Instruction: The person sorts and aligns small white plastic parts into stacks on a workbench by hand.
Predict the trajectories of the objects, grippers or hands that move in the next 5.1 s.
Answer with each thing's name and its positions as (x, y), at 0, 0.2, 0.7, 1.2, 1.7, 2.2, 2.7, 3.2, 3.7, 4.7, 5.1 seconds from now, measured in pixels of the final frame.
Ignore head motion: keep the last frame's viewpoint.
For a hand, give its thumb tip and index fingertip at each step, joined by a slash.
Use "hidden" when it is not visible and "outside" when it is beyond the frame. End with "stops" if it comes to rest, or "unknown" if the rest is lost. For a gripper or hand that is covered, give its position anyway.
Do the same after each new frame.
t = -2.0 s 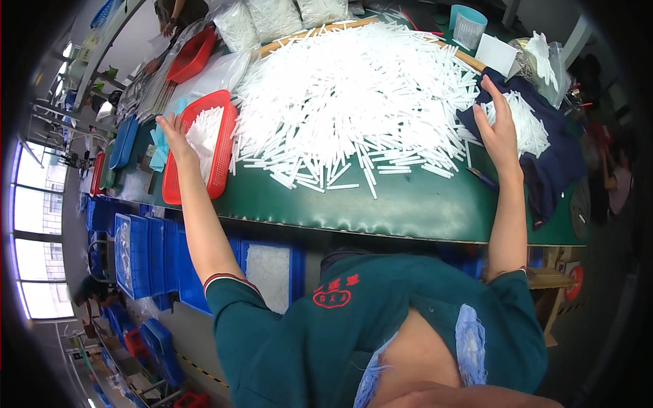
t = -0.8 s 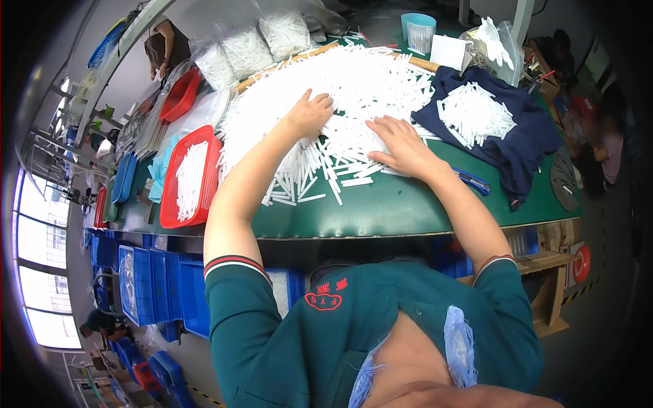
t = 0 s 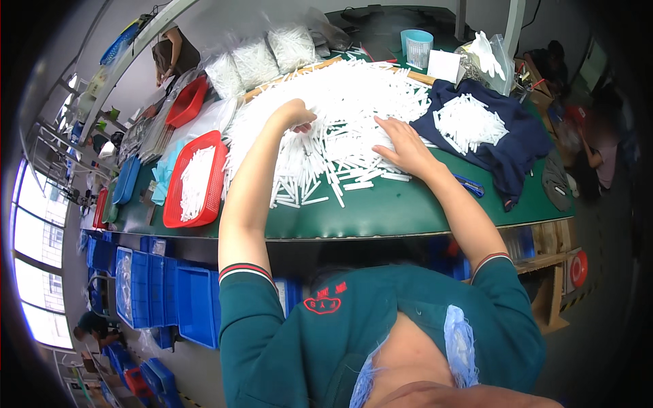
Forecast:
bunch of white plastic tubes: (307, 115) (306, 103) (350, 132) (352, 129) (353, 130) (356, 131) (358, 156) (364, 170) (365, 177) stops
left hand: (313, 119)/(306, 124) (309, 108)/(302, 112) (360, 122)/(363, 127) (361, 113)/(364, 116) (360, 116)/(366, 116) (368, 120)/(372, 122) (357, 143)/(374, 140) (344, 145)/(378, 152) (336, 141)/(388, 158) (323, 141)/(382, 152) (323, 141)/(382, 153)
right hand: (375, 149)/(376, 118) (374, 149)/(374, 117) (338, 151)/(345, 101) (345, 154)/(338, 98) (345, 153)/(336, 101) (350, 149)/(341, 107) (369, 164)/(366, 112) (368, 199)/(364, 130) (357, 206)/(350, 150) (382, 191)/(371, 128) (385, 189)/(370, 129)

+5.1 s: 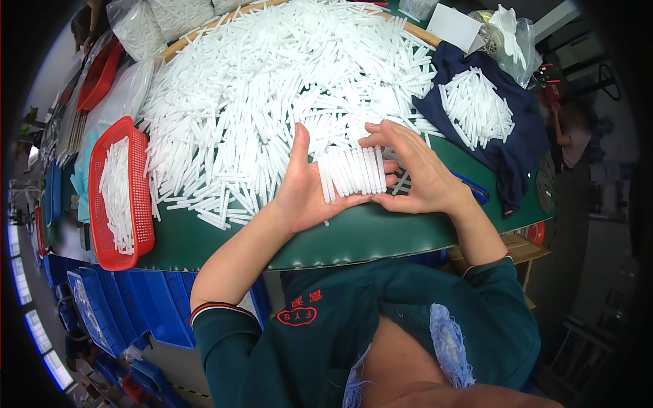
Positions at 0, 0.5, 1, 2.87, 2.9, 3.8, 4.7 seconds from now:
bunch of white plastic tubes: (352, 172) (354, 174) (352, 174) (376, 189) (376, 189) (362, 185) (352, 177)
white plastic tube: (381, 169) (382, 171) (419, 111) hidden hidden hidden hidden
left hand: (290, 119)/(375, 137) (294, 121)/(377, 140) (297, 121)/(383, 148) (299, 133)/(398, 158) (300, 132)/(398, 159) (300, 130)/(384, 152) (283, 125)/(375, 142)
right hand: (379, 192)/(379, 119) (382, 193)/(378, 123) (420, 134)/(443, 72) (383, 161)/(351, 136) (380, 167)/(350, 136) (354, 219)/(342, 155) (377, 206)/(378, 121)

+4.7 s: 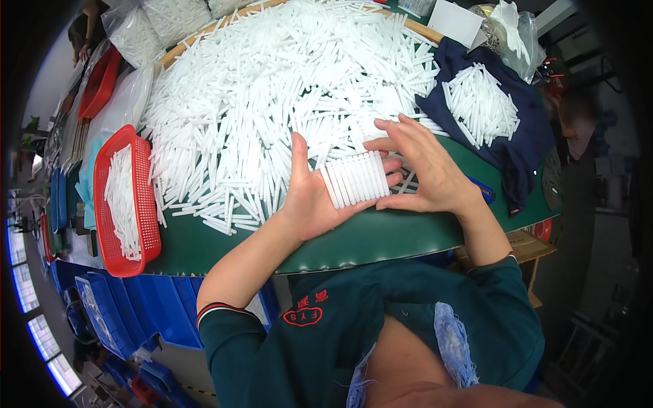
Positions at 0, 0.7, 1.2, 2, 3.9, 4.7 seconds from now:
white plastic tube: (384, 173) (391, 186) hidden hidden hidden hidden
right hand: (382, 209)/(380, 123) (381, 206)/(366, 159) (467, 103)/(488, 75) (435, 109)/(444, 76) unknown

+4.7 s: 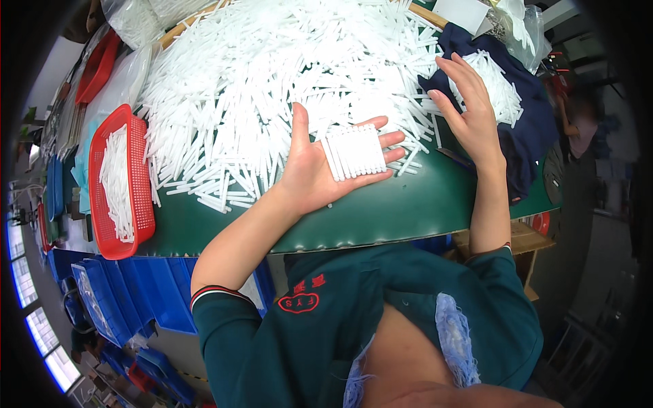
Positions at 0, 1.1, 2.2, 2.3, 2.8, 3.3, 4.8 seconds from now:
bunch of white plastic tubes: hidden hidden (227, 28) (251, 26) (331, 86) (343, 103) (340, 116)
right hand: (433, 93)/(439, 63) (424, 87)/(427, 57) (396, 106)/(394, 74) (396, 107)/(395, 75) (356, 122)/(381, 30) (338, 130)/(322, 64) (363, 141)/(377, 71)

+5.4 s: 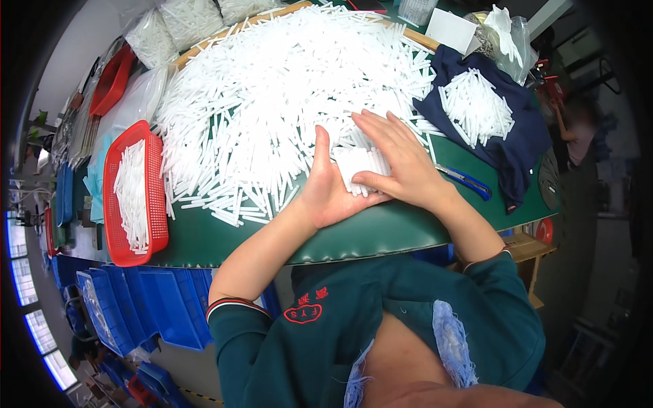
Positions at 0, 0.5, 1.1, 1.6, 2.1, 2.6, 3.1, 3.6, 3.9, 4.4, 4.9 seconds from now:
bunch of white plastic tubes: (362, 167) (361, 168) (357, 174) (367, 173) (362, 171) (362, 168) (365, 170) (367, 173) (364, 178) stops
left hand: (312, 122)/(381, 131) (295, 124)/(380, 129) (309, 126)/(381, 134) (303, 126)/(384, 135) (296, 126)/(382, 129) (298, 125)/(379, 131) unknown
right hand: (356, 183)/(361, 115) (376, 172)/(372, 113) (354, 190)/(347, 141) (372, 211)/(360, 128) (377, 208)/(368, 124) (372, 188)/(368, 114) (389, 206)/(382, 106) (373, 205)/(365, 121) (363, 215)/(349, 142) (359, 191)/(346, 144) (364, 196)/(357, 143)

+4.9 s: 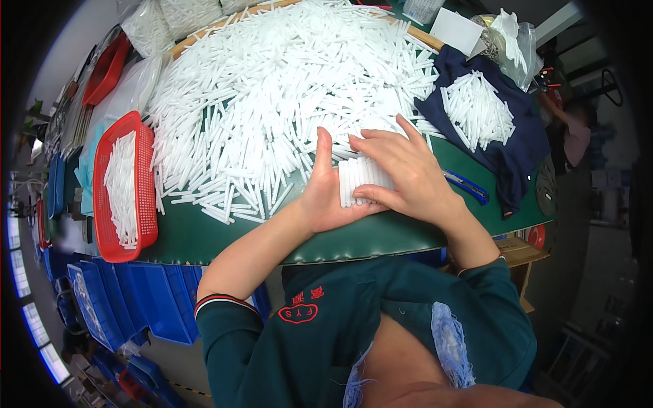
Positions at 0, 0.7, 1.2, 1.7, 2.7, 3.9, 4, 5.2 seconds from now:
white plastic tube: hidden (400, 165) (403, 176) (423, 123) hidden hidden hidden hidden
left hand: (310, 124)/(391, 144) (296, 117)/(388, 135) (302, 123)/(378, 142) (299, 120)/(392, 145) (297, 119)/(390, 140) (289, 120)/(394, 143) (289, 118)/(394, 143) unknown
right hand: (360, 195)/(355, 140) (386, 189)/(389, 119) (381, 196)/(371, 151) (418, 151)/(428, 99) (390, 200)/(381, 139) (402, 145)/(404, 105) (406, 137)/(408, 102) (384, 186)/(382, 122)

